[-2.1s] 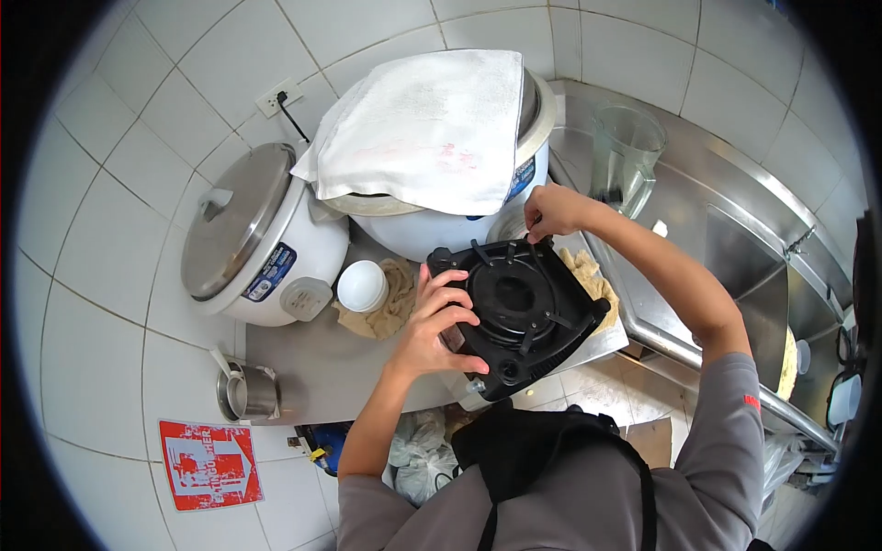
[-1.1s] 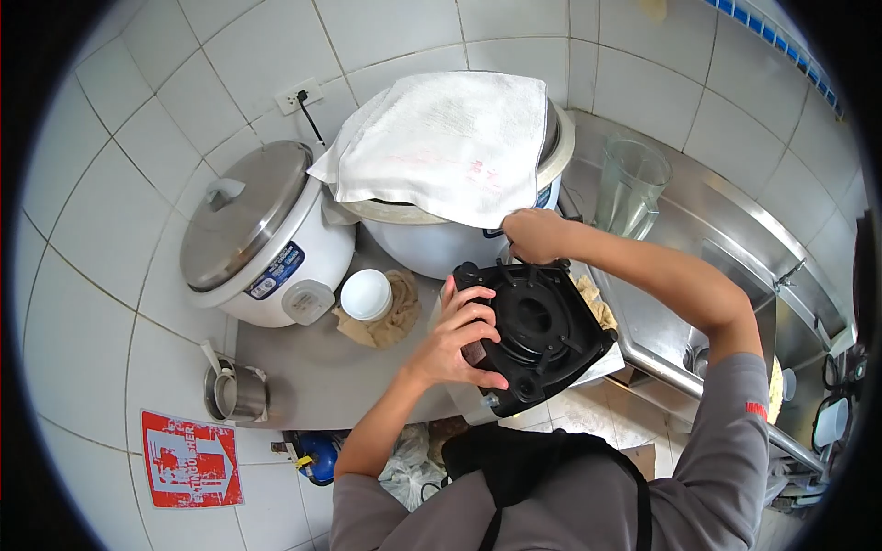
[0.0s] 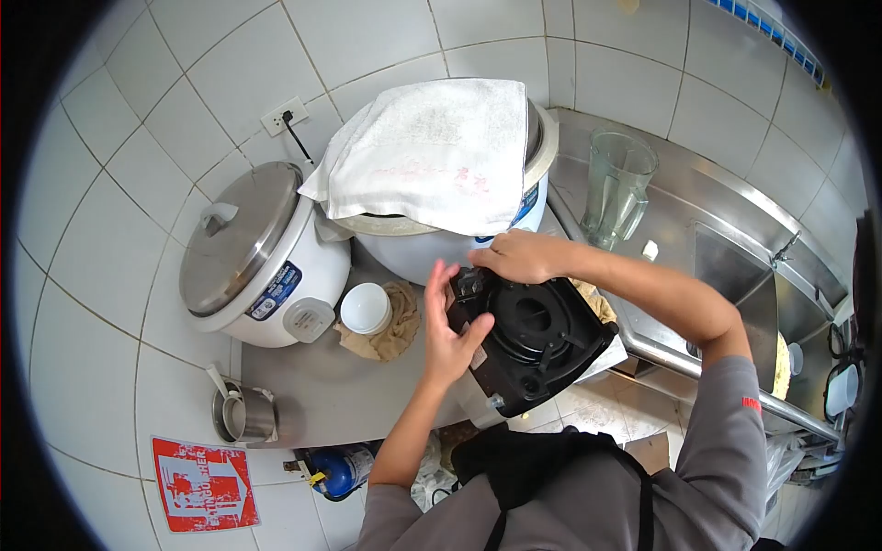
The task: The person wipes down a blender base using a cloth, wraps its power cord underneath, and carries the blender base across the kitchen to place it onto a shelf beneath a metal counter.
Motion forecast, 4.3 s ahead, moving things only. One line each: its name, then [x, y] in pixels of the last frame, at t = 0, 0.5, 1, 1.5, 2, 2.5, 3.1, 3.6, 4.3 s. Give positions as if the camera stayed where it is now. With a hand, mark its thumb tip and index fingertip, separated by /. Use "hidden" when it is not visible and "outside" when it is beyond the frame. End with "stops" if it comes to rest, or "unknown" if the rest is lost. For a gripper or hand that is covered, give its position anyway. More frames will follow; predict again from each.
black power cord with plug: [485, 280] [473, 294] [461, 290] [469, 292] [465, 310] [467, 302] [452, 301] [459, 306] [452, 291]
left hand: [495, 319]/[457, 273] [453, 299]/[443, 286] [419, 304]/[422, 291] [419, 303]/[413, 300] [455, 315]/[428, 311] [446, 306]/[424, 297] [449, 291]/[432, 279] [422, 369]/[416, 359] [438, 359]/[466, 345]
right hand: [475, 256]/[490, 262] [516, 261]/[494, 259] [536, 271]/[530, 263] [535, 270]/[531, 257] [472, 291]/[488, 281] [493, 299]/[490, 291] [488, 298]/[485, 286] [609, 294]/[598, 292] [569, 298]/[569, 288]

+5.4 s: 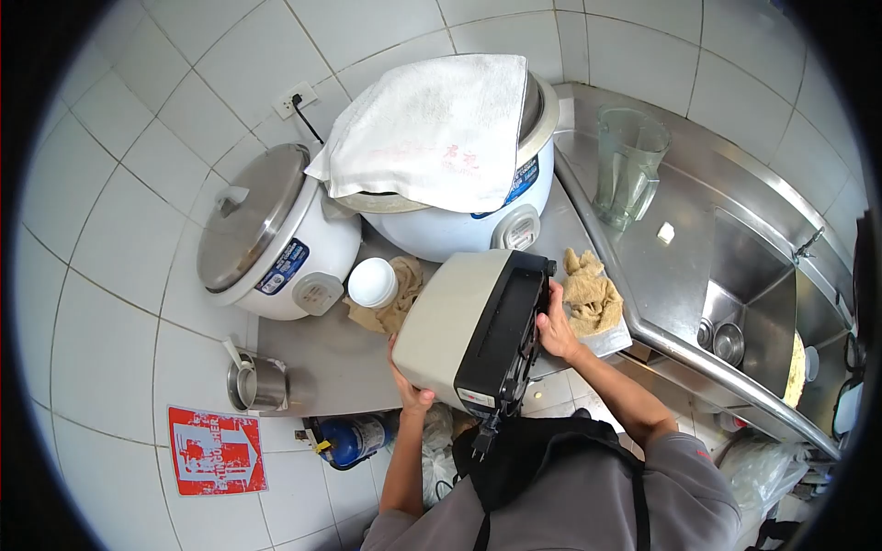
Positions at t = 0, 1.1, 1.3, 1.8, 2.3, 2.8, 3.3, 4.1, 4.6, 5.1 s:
beige and black blender base: [471, 331] [453, 347] [466, 332] [471, 328] [467, 335] [472, 334] [476, 336] [465, 340] [483, 329] [476, 337]
yellowish-tan wiping cloth: [590, 293] [505, 262] [456, 297] [429, 334] [546, 278] [505, 349] [588, 246] [504, 277] [429, 335] [512, 266]
black power cord with plug: [502, 410] [472, 426] [474, 423] [478, 415] [481, 407] [453, 423] [482, 387] [483, 385] [483, 397] [502, 379]
left hand: [431, 393]/[393, 341] [395, 361]/[377, 334] [380, 368]/[384, 342] [381, 356]/[386, 333] [387, 344]/[396, 324] [385, 343]/[395, 325] [388, 339]/[391, 322] [416, 325]/[404, 314] [399, 324]/[403, 312] [397, 327]/[391, 316]
right hand: [533, 316]/[544, 276] [443, 284]/[436, 270] [407, 372]/[392, 357] [431, 368]/[413, 361] [545, 323]/[534, 310] [523, 388]/[511, 374] [578, 276]/[572, 269] [492, 343]/[477, 329] [438, 349]/[428, 340] [517, 271]/[516, 263]

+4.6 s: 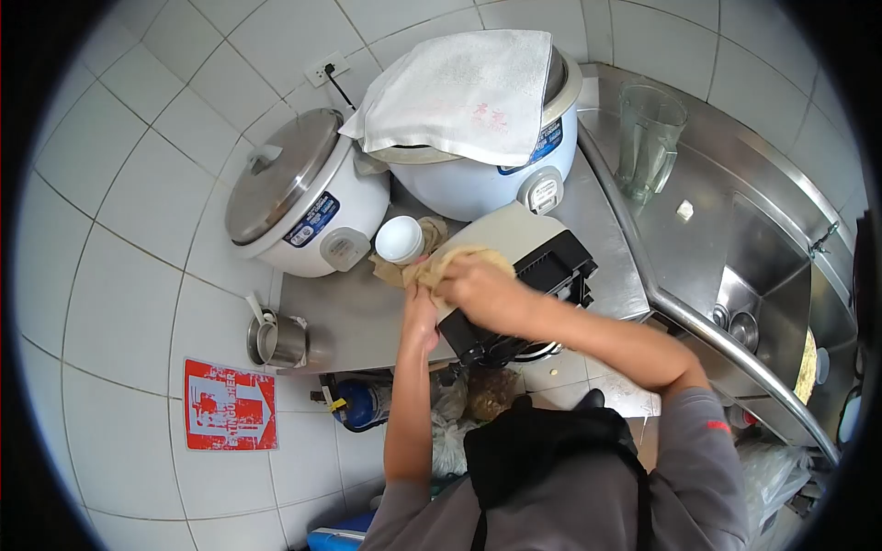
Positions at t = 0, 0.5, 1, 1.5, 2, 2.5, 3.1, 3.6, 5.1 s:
beige and black blender base: [507, 278] [499, 284] [490, 303] [467, 299] [486, 293] [458, 285] [446, 291] [448, 295] [459, 294]
yellowish-tan wiping cloth: [458, 267] [537, 212] [532, 220] [442, 272] [575, 255] [527, 260] [517, 265] [547, 283] [520, 352]
black power cord with plug: [503, 351] [521, 334] [503, 351] [465, 358] [483, 342] [470, 320] [460, 337] [460, 340] [471, 336]
left hand: [426, 267]/[430, 259] [424, 270]/[418, 264] [409, 302]/[444, 290] [394, 314]/[429, 286] [409, 300]/[439, 289] [407, 292]/[425, 284] [360, 311]/[380, 286] [393, 289]/[391, 261] [407, 279]/[399, 268]
right hand: [464, 288]/[455, 279] [541, 219]/[540, 214] [550, 227]/[540, 224] [435, 301]/[430, 268] [579, 244]/[572, 245] [531, 275]/[519, 266] [523, 278]/[518, 273] [529, 304]/[528, 289] [509, 368]/[508, 357]

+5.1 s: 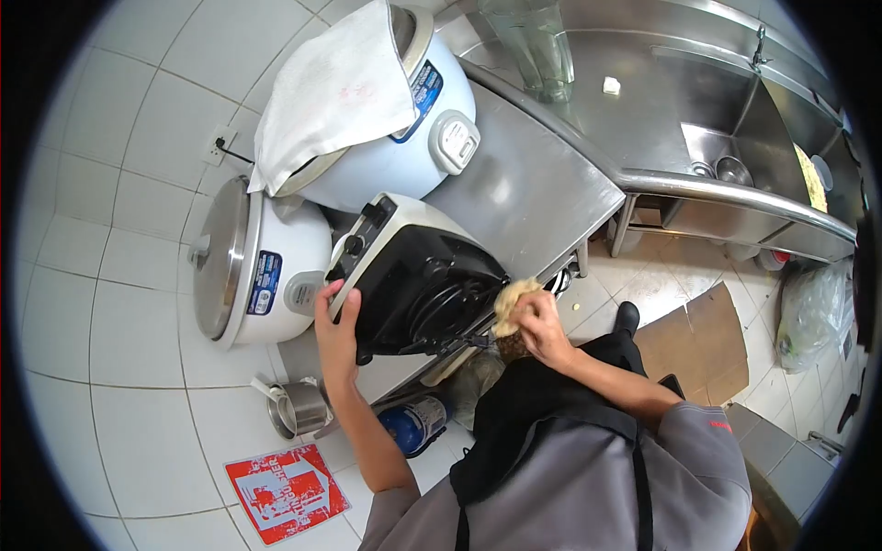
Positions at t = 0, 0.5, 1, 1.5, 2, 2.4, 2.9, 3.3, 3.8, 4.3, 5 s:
beige and black blender base: [413, 278] [410, 272] [410, 261] [413, 263] [402, 277] [402, 278] [408, 306] [413, 300] [446, 288] [433, 278] [436, 277]
yellowish-tan wiping cloth: [511, 304] [495, 272] [454, 253] [473, 211] [462, 209] [455, 229] [487, 234] [436, 190] [446, 205] [404, 208] [440, 252]
left hand: [351, 290]/[345, 284] [355, 299]/[341, 285] [357, 298]/[341, 285] [359, 300]/[340, 287] [323, 300]/[342, 297] [324, 297]/[350, 293] [332, 349]/[352, 328] [412, 387]/[359, 354] [491, 372]/[447, 345] [480, 360]/[419, 347] unknown
right hand: [509, 327]/[501, 316] [502, 276]/[500, 269] [482, 284]/[477, 273] [459, 216]/[456, 218] [444, 231]/[437, 238] [455, 243]/[444, 237] [461, 216]/[464, 225] [446, 187]/[435, 194] [460, 229]/[455, 222] [423, 226]/[422, 215] [447, 271]/[447, 262]

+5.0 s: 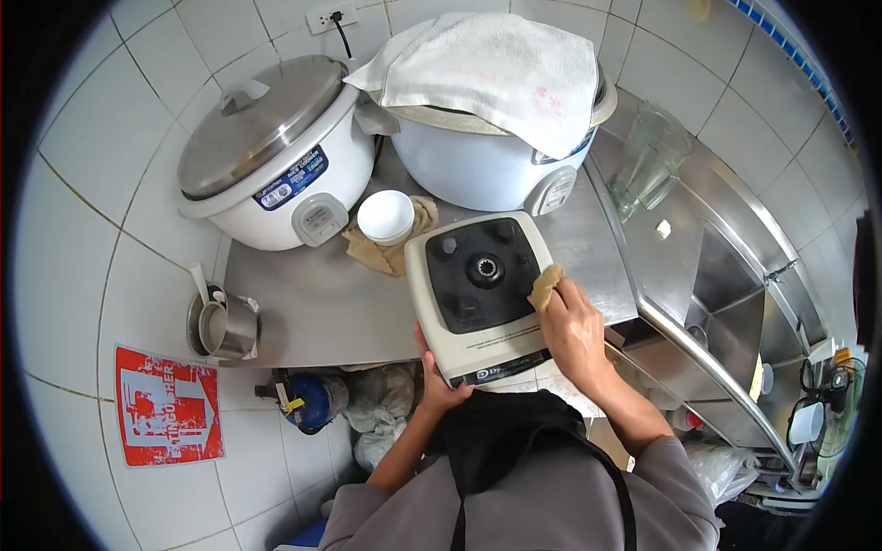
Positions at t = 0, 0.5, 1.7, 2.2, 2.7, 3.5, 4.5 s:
beige and black blender base: [486, 293] [484, 292] [485, 296] [482, 301] [483, 292] [477, 289] [719, 434]
yellowish-tan wiping cloth: [546, 285] [513, 321] [447, 181] [491, 229] [573, 295] [581, 264] hidden
right hand: [538, 302]/[546, 296] [492, 350]/[488, 338] [453, 239]/[461, 240] [489, 210]/[490, 205] [563, 286]/[562, 282] [563, 298]/[538, 297] [743, 487]/[742, 469]

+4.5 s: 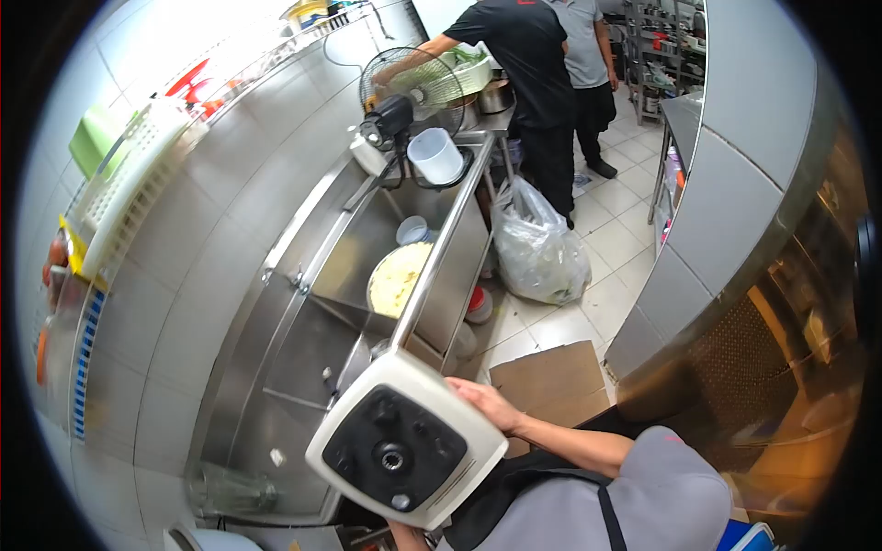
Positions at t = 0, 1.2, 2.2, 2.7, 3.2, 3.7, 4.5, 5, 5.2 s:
beige and black blender base: [405, 444] [597, 175] [637, 89] [646, 84] [665, 67] [681, 68] [686, 64] stops
black power cord with plug: hidden [600, 133] [643, 71] [652, 69] [677, 59] [692, 59] stops
left hand: [367, 450]/[383, 437] [563, 150]/[577, 162] [620, 88]/[626, 96] [624, 88]/[625, 93] unknown
right hand: [459, 390]/[444, 382] [644, 180]/[638, 186] [665, 82]/[664, 92] [666, 73]/[667, 81] [674, 72]/[677, 78] [686, 72]/[690, 79] [690, 66]/[694, 74] unknown

